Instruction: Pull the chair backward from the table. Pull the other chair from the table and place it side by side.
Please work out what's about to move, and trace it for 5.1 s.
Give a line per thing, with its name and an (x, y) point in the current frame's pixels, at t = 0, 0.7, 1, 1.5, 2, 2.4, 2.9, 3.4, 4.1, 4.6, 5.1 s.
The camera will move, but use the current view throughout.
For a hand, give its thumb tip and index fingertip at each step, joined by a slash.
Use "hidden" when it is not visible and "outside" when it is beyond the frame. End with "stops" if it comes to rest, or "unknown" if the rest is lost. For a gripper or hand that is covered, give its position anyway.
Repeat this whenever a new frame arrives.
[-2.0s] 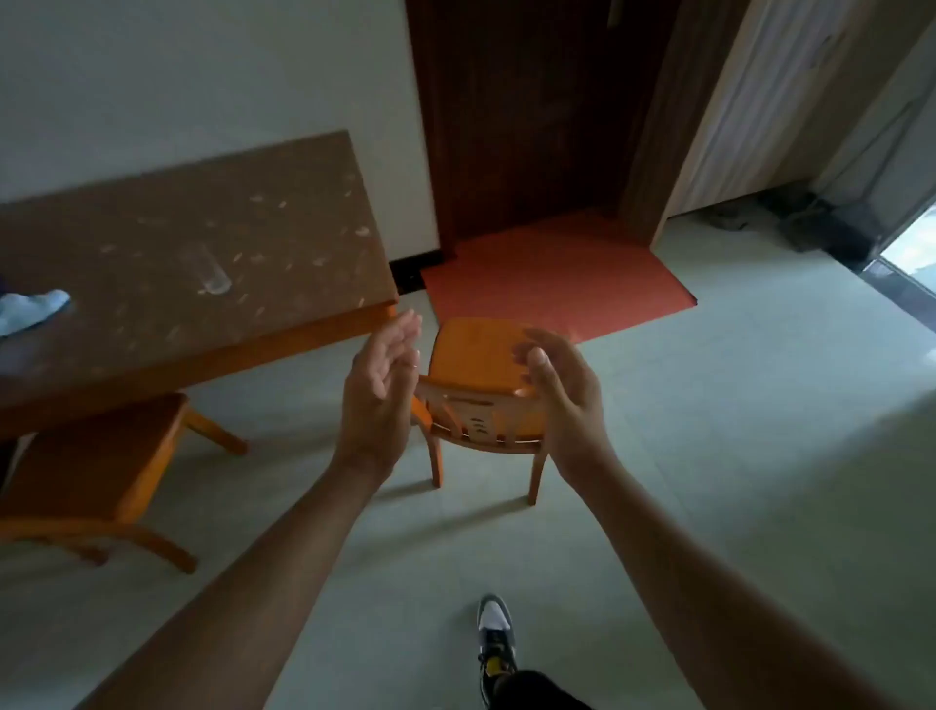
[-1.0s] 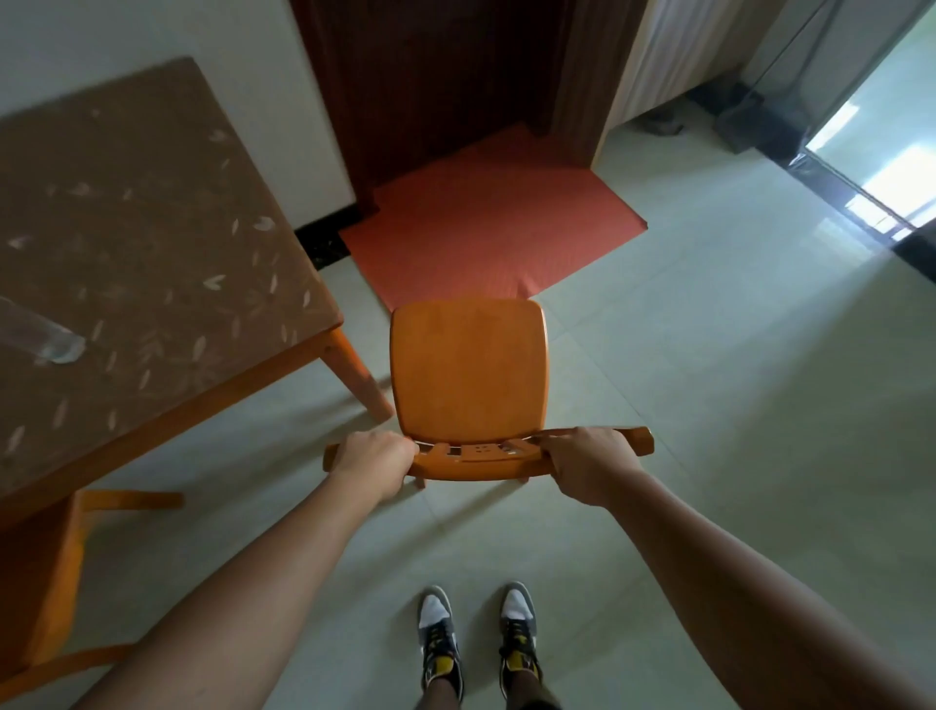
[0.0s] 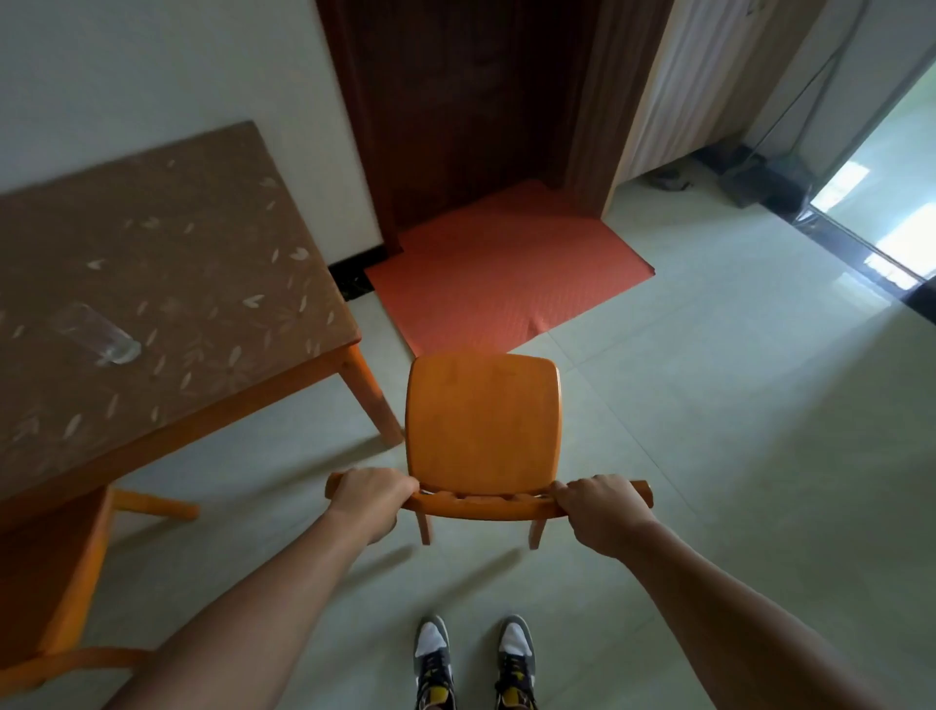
orange wooden chair: (484, 447) (453, 529) (393, 613) outside outside outside outside outside outside stops
left hand: (394, 497)/(411, 490) (303, 586)/(319, 594) outside outside outside outside outside outside unknown
right hand: (562, 499)/(555, 488) (511, 541)/(510, 526) (412, 646)/(417, 625) outside outside outside outside outside unknown

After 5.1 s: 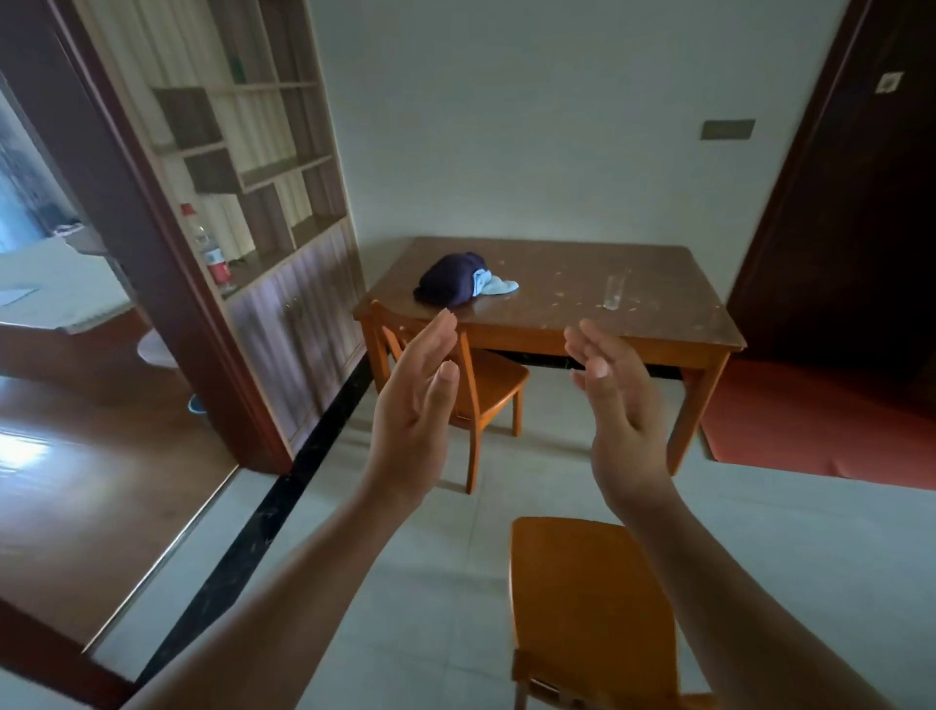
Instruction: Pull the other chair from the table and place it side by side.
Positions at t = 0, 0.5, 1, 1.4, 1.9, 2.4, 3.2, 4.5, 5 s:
orange wooden chair: (468, 388) (468, 388) (468, 388) (468, 388) (468, 388) (452, 385) (434, 395) (383, 456) (376, 510)
left hand: (459, 356)/(449, 313) (321, 288)/(334, 269) (362, 241)/(370, 228) (378, 252)/(390, 245) (382, 287)/(397, 276) (385, 318)/(396, 319) (363, 331)/(368, 333) (307, 345)/(311, 339) (282, 405)/(280, 396)
right hand: (590, 357)/(578, 322) (416, 296)/(428, 278) (407, 252)/(411, 241) (394, 257)/(412, 262) (392, 288)/(418, 291) (431, 337)/(431, 337) (410, 352)/(413, 354) (378, 364)/(381, 354) (364, 412)/(367, 399)

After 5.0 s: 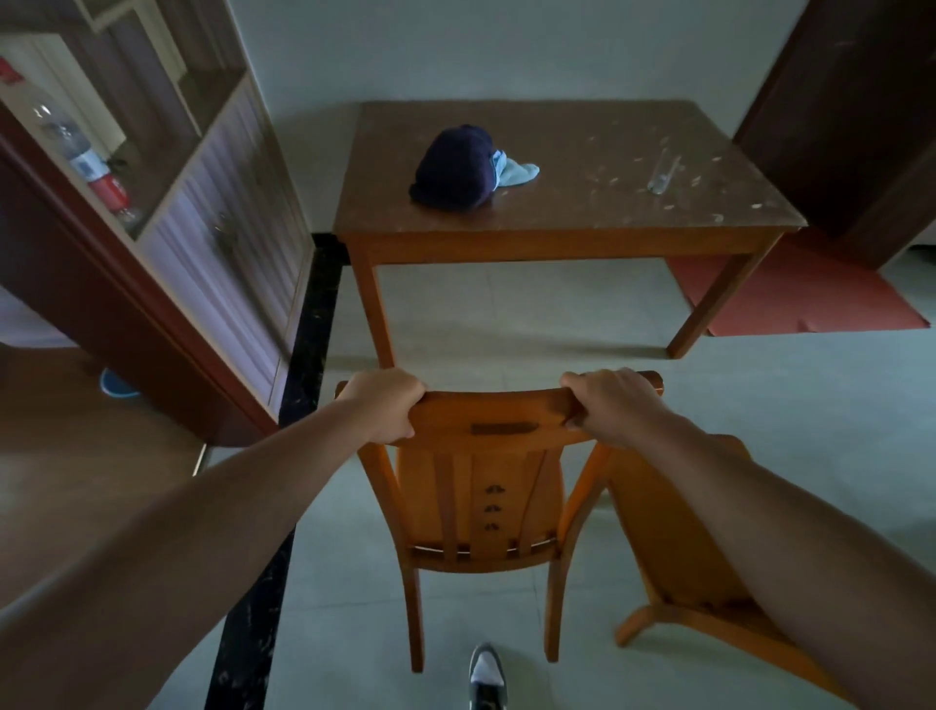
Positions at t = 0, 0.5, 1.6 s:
orange wooden chair: (483, 490) (504, 544) (522, 575)
left hand: (413, 429)/(410, 417) (453, 542)/(455, 535) outside/(495, 698)
right hand: (561, 421)/(569, 404) (634, 550)/(625, 528) outside/(654, 687)

